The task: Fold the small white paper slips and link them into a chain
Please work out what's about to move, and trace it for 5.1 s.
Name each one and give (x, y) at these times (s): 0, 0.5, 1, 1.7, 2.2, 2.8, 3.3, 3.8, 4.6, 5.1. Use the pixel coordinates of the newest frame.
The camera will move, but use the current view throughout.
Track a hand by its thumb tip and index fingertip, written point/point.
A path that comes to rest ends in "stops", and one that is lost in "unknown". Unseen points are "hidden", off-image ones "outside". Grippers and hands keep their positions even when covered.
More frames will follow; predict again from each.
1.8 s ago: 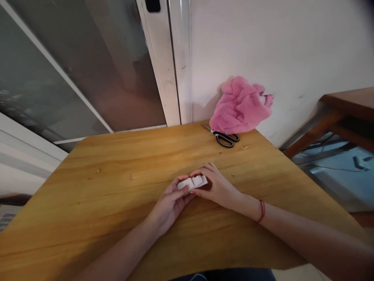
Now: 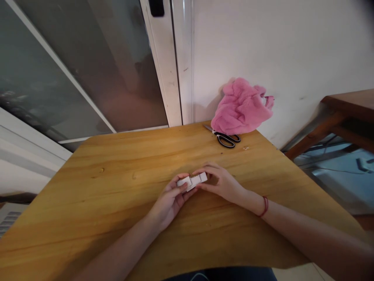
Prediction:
stack of small white paper slips: (193, 181) (193, 181) (192, 186) (193, 183) (193, 176) (192, 185) (193, 190) (188, 186) stops
left hand: (188, 183)/(188, 175) (189, 184)/(188, 176) (186, 178)/(194, 177) (191, 185)/(190, 178) (185, 181)/(187, 176) (184, 175)/(197, 177) (193, 184)/(200, 183) (187, 179)/(193, 177) stops
right hand: (197, 186)/(194, 176) (199, 183)/(198, 177) (192, 189)/(190, 177) (197, 188)/(196, 179) (205, 175)/(204, 167) (194, 187)/(192, 179) (192, 190)/(191, 182) (194, 194)/(194, 182) (196, 191)/(191, 187) (197, 188)/(193, 189)

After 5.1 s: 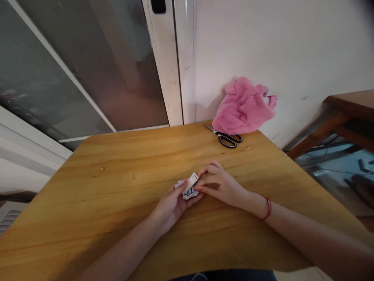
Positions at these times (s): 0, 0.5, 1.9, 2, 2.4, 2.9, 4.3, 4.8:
left hand: (188, 181)/(194, 179) (191, 183)/(198, 180) (184, 178)/(191, 176) (183, 177)/(190, 176) (188, 179)/(196, 176) (194, 182)/(194, 174) (198, 191)/(195, 179) (196, 191)/(196, 182)
right hand: (199, 189)/(196, 189) (204, 175)/(201, 177) (197, 190)/(195, 181) (197, 190)/(195, 182) (196, 191)/(197, 182) (193, 203)/(189, 171) (198, 194)/(190, 188) (198, 187)/(194, 187)

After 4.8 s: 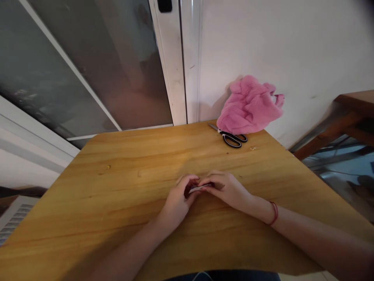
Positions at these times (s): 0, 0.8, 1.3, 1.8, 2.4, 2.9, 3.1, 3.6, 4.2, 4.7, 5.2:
stack of small white paper slips: (197, 189) (201, 186) (201, 188) (202, 186) (202, 183) (202, 184) stops
left hand: (201, 190)/(202, 181) (199, 189)/(197, 186) (198, 188)/(198, 183) (199, 189)/(198, 185) (198, 187)/(198, 185) (197, 183)/(197, 185) (196, 184)/(197, 185) (197, 186)/(196, 187) (193, 187)/(196, 188) (186, 178)/(187, 180) (194, 185)/(193, 186)
right hand: (203, 187)/(199, 186) (204, 188)/(199, 181) (204, 190)/(200, 182) (207, 187)/(200, 183) (206, 184)/(200, 182) (206, 187)/(199, 182) (206, 186)/(200, 183) (206, 187)/(199, 186) (206, 187)/(201, 186) (206, 186)/(201, 186) (206, 188)/(206, 183)

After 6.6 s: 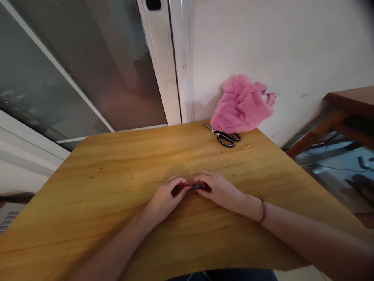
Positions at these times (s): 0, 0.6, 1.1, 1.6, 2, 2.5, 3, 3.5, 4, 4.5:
stack of small white paper slips: (195, 187) (193, 189) (192, 189) (190, 190) (189, 187) (188, 185) (187, 186) (188, 186) (192, 188) (197, 190)
left hand: (188, 187)/(188, 189) (186, 185)/(185, 189) (184, 184)/(183, 189) (185, 183)/(184, 188) (184, 183)/(183, 188) (182, 181)/(182, 186) (178, 180)/(179, 183) (178, 184)/(178, 189) (181, 193)/(182, 196) (188, 197)/(196, 188)
right hand: (197, 190)/(195, 187) (195, 194)/(193, 185) (200, 192)/(200, 188) (199, 191)/(198, 193) (196, 190)/(196, 187) (197, 189)/(195, 186) (196, 190)/(193, 189) (197, 191)/(195, 189) (198, 191)/(201, 186) (198, 193)/(190, 179)

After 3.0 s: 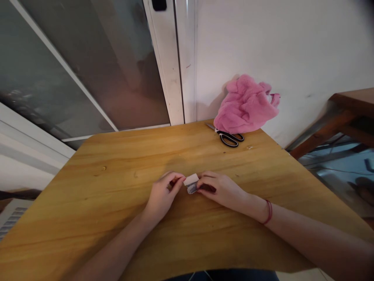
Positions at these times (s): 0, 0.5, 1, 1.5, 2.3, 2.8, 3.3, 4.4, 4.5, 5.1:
stack of small white paper slips: (192, 185) (193, 186) (196, 187) (202, 189) (197, 189) (198, 189) (196, 188) (195, 183) stops
left hand: (183, 179)/(184, 183) (183, 183)/(183, 188) (185, 192)/(186, 195) (192, 196)/(200, 188) (193, 194)/(193, 181) (195, 193)/(195, 190) (193, 191)/(193, 190) (192, 188)/(192, 185) stops
right hand: (200, 189)/(198, 189) (201, 190)/(200, 188) (202, 191)/(206, 186) (202, 192)/(195, 179) (201, 193)/(193, 183) (200, 192)/(195, 185) (201, 191)/(196, 185) (201, 185)/(195, 178) stops

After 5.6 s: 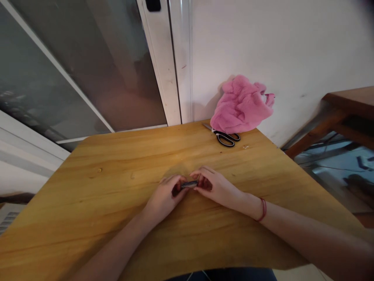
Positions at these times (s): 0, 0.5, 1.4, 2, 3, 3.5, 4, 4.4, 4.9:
left hand: (188, 187)/(186, 188) (191, 190)/(193, 187) (191, 186)/(189, 184) (191, 187)/(188, 182) (190, 189)/(191, 179) (186, 183)/(189, 184) stops
right hand: (197, 188)/(191, 178) (197, 190)/(193, 190) (196, 186)/(193, 184) (195, 188)/(194, 185) (197, 188)/(193, 185) (196, 188)/(194, 186) stops

